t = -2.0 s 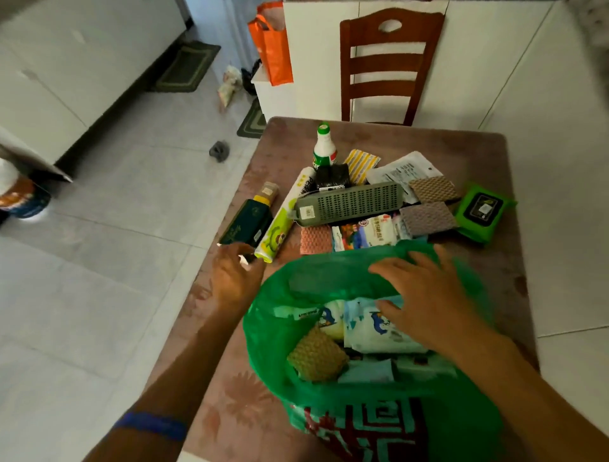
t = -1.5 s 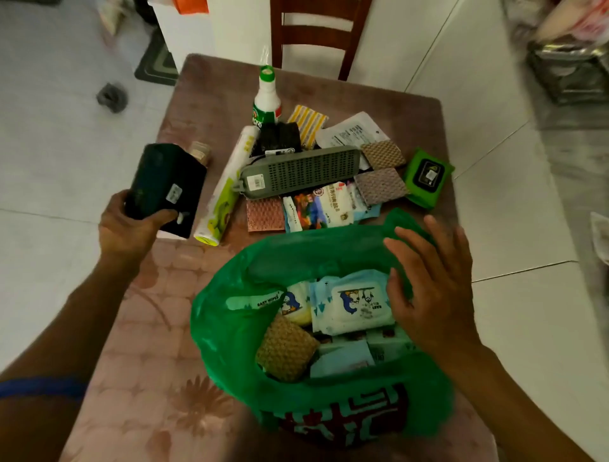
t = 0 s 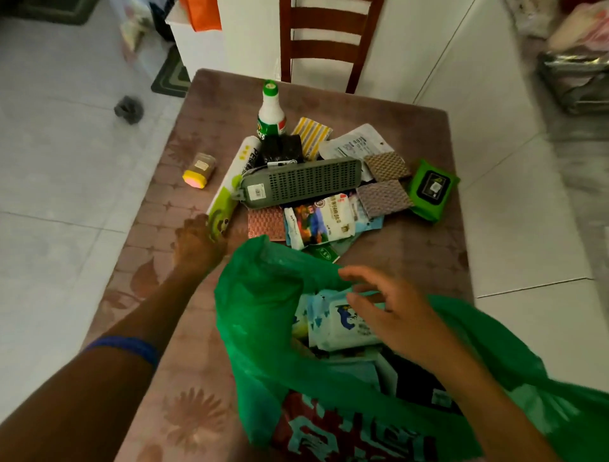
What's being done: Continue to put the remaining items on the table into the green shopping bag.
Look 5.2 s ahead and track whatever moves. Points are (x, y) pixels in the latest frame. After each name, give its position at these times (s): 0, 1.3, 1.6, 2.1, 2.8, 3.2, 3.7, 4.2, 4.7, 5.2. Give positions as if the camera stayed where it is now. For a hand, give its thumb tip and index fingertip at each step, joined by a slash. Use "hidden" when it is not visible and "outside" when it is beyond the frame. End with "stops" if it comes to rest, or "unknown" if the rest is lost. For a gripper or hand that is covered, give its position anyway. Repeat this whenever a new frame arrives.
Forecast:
green shopping bag: (362, 371) (377, 367) (383, 365) (372, 378) (376, 366) (379, 370) (373, 353) stops
white and lime plastic wrap roll: (232, 187) (355, 329) (369, 349) (397, 346) stops
colorful white packet: (321, 220) (321, 220) (321, 220) (314, 221) (344, 279) (288, 338) (298, 334) stops
gray perforated plastic holder: (300, 183) (300, 183) (300, 183) (300, 183) (300, 183) (300, 183) (300, 183) (305, 198) (396, 329) (342, 331)
left hand: (228, 239)/(205, 224) (250, 310)/(261, 279) (239, 309)/(275, 277) (234, 303)/(269, 275) (246, 306)/(258, 256) (260, 314)/(272, 273) (249, 215)/(238, 189) (239, 212)/(235, 209) (243, 276)/(241, 263) (280, 335)/(272, 279)
right hand: (347, 292)/(336, 271) (387, 348)/(358, 306) (372, 336)/(346, 309) (324, 246)/(310, 209) (352, 295)/(338, 277) (314, 335)/(290, 313) (324, 304)/(309, 295) (372, 337)/(356, 333) (406, 317)/(393, 185) (348, 346)/(331, 284)

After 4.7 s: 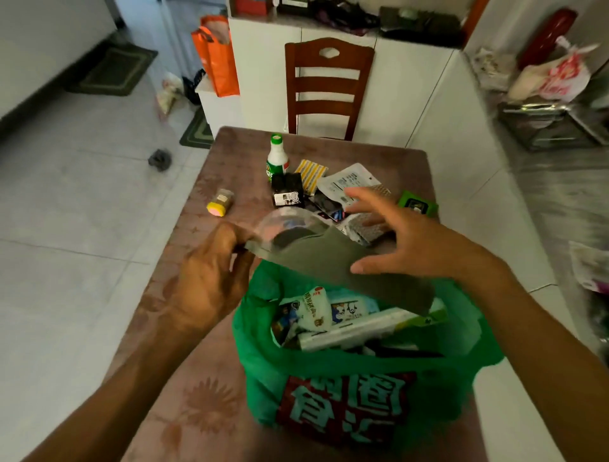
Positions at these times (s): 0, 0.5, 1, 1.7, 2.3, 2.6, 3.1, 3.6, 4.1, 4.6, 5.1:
green shopping bag: (357, 357) (357, 357) (356, 352) (349, 343) (375, 358) (402, 356) (402, 325) (384, 300) (405, 307) (405, 307) (404, 280)
gray perforated plastic holder: (333, 262) (318, 290) (322, 301) (333, 271) (402, 294) (402, 294) (402, 294) (402, 294) (355, 264) (370, 296) (351, 304)
pink scouring sponge: (272, 239) (272, 239) (272, 239) (276, 213) (351, 320) stops
left hand: (251, 246)/(250, 237) (280, 312)/(274, 269) (260, 300)/(277, 281) (279, 226)/(272, 222) (314, 272)/(298, 244) (278, 250)/(285, 256) (285, 263)/(288, 272) (292, 254)/(290, 249) (321, 274)/(314, 256) (328, 314)/(330, 277) (330, 274)/(322, 253)
right hand: (351, 270)/(344, 193) (330, 319)/(318, 275) (347, 314)/(338, 275) (361, 293)/(357, 279) (441, 274)/(431, 276) (499, 226)/(492, 221) (523, 261)/(522, 253) (366, 338)/(354, 294) (386, 307)/(396, 284) (412, 313)/(421, 296) (394, 235)/(389, 233)

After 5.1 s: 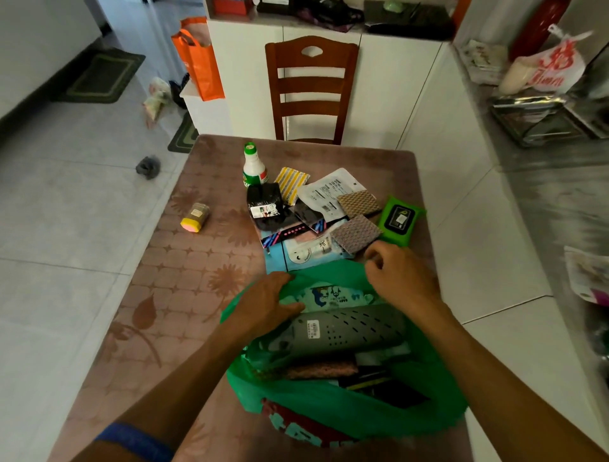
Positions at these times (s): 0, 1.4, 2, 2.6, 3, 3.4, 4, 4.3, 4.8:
green shopping bag: (343, 357) (306, 322) (288, 317) (327, 340) (328, 350) (331, 350) (336, 361) (336, 354) (332, 343)
gray-mauve scouring sponge: (356, 234) (285, 289) (274, 295) (274, 295) (274, 295) (274, 295) (274, 295) hidden hidden
blue disposable gloves pack: (306, 251) (306, 251) (309, 245) (362, 172) (291, 260) (302, 313) (322, 299) stops
left hand: (301, 301)/(293, 276) (255, 267)/(281, 236) (254, 270)/(271, 249) (259, 275)/(277, 239) (266, 275)/(282, 245) (260, 279)/(280, 247) (215, 320)/(233, 297) (208, 291)/(222, 278) (279, 352)/(294, 312)
right hand: (369, 256)/(364, 253) (312, 292)/(301, 272) (326, 245)/(340, 249) (411, 181)/(404, 164) (321, 286)/(326, 293) (301, 327)/(304, 318) (423, 328)/(424, 289) (458, 274)/(449, 268) (375, 370)/(366, 303)

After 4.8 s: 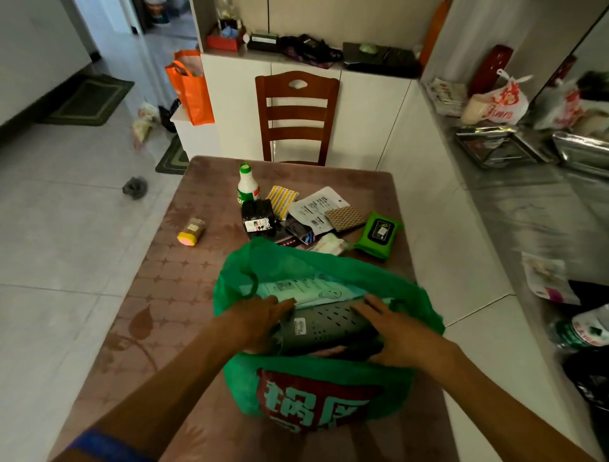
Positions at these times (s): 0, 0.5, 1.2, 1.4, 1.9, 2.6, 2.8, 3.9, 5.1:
green shopping bag: (324, 343) (324, 343) (310, 336) (328, 340) (340, 344) (307, 344) (303, 340) (336, 351) (303, 340)
gray perforated plastic holder: (324, 326) (323, 342) (323, 342) (323, 342) (323, 342) (323, 342) (323, 342) hidden hidden
green and white gloves pack: (328, 246) (328, 246) (330, 242) (365, 201) (332, 304) (290, 286) stops
black face mask pack: (299, 230) (299, 230) (299, 230) (299, 230) (299, 230) (290, 225) (295, 228) (295, 339) (303, 377)
black face mask pack: (282, 237) (282, 237) (282, 237) (282, 237) (282, 237) (282, 237) (282, 237) (282, 237) (269, 231)
left hand: (279, 345)/(291, 311) (300, 269)/(311, 237) (295, 269)/(298, 265) (294, 261)/(296, 263) (301, 255)/(303, 265) (279, 275)/(279, 271) (273, 277)/(278, 269) (278, 273)/(284, 275) (260, 267)/(264, 270)
right hand: (364, 358)/(355, 300) (346, 235)/(346, 233) (344, 231)/(348, 235) (378, 216)/(381, 215) (318, 340)/(302, 327) (292, 251)/(293, 227) (304, 238)/(304, 229) (269, 283)/(272, 288) (279, 243)/(283, 243)

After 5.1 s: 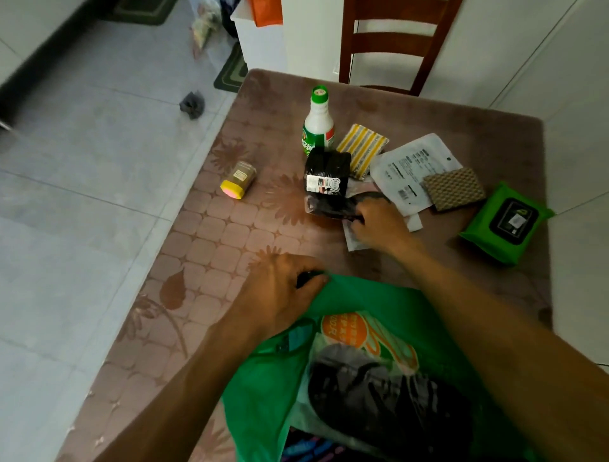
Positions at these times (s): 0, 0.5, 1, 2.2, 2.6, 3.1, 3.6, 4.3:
green shopping bag: (371, 381) (425, 439) (406, 449) (422, 454) outside outside (416, 453) (421, 402)
black face mask pack: (344, 205) (383, 441) outside stops
pink face mask pack: (366, 224) (366, 224) (366, 224) (375, 433) (384, 393) (368, 418) stops
left hand: (326, 274)/(331, 277) (366, 255)/(374, 267) (363, 313)/(366, 324) (378, 264)/(388, 272) (358, 332)/(349, 299) (304, 230)/(307, 243) (357, 295)/(353, 304) (391, 280)/(409, 258)
right hand: (353, 218)/(359, 219) (416, 461)/(411, 443) (420, 311)/(422, 312) outside (452, 397)/(442, 352) outside (449, 427)/(432, 373) (514, 233)/(512, 213)

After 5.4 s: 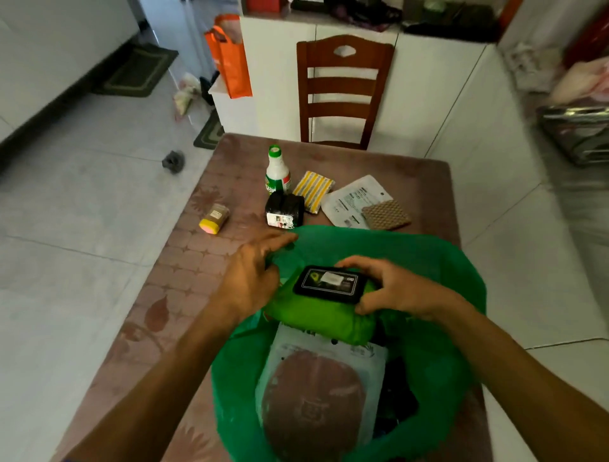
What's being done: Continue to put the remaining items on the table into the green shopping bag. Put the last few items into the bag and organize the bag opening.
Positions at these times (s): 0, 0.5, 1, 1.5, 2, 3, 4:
green shopping bag: (352, 352) (344, 337) (338, 321) (342, 332) (332, 379) (353, 400) (373, 394)
green wet wipes pack: (325, 303) (331, 283) stops
tan scouring sponge: (385, 215) (385, 215) (385, 214) (356, 245) (289, 316) (310, 349) (310, 349)
left hand: (266, 267)/(292, 234) (287, 271)/(312, 253) (285, 268)/(308, 250) (293, 276)/(318, 257) (236, 298)/(244, 276) (252, 317)/(272, 300) (305, 351)/(308, 319)
right hand: (357, 316)/(335, 274) (369, 205)/(359, 199) (381, 242)/(375, 210) (369, 240)/(375, 228) (309, 334)/(319, 325) (438, 352)/(468, 314) (439, 335)/(410, 275)

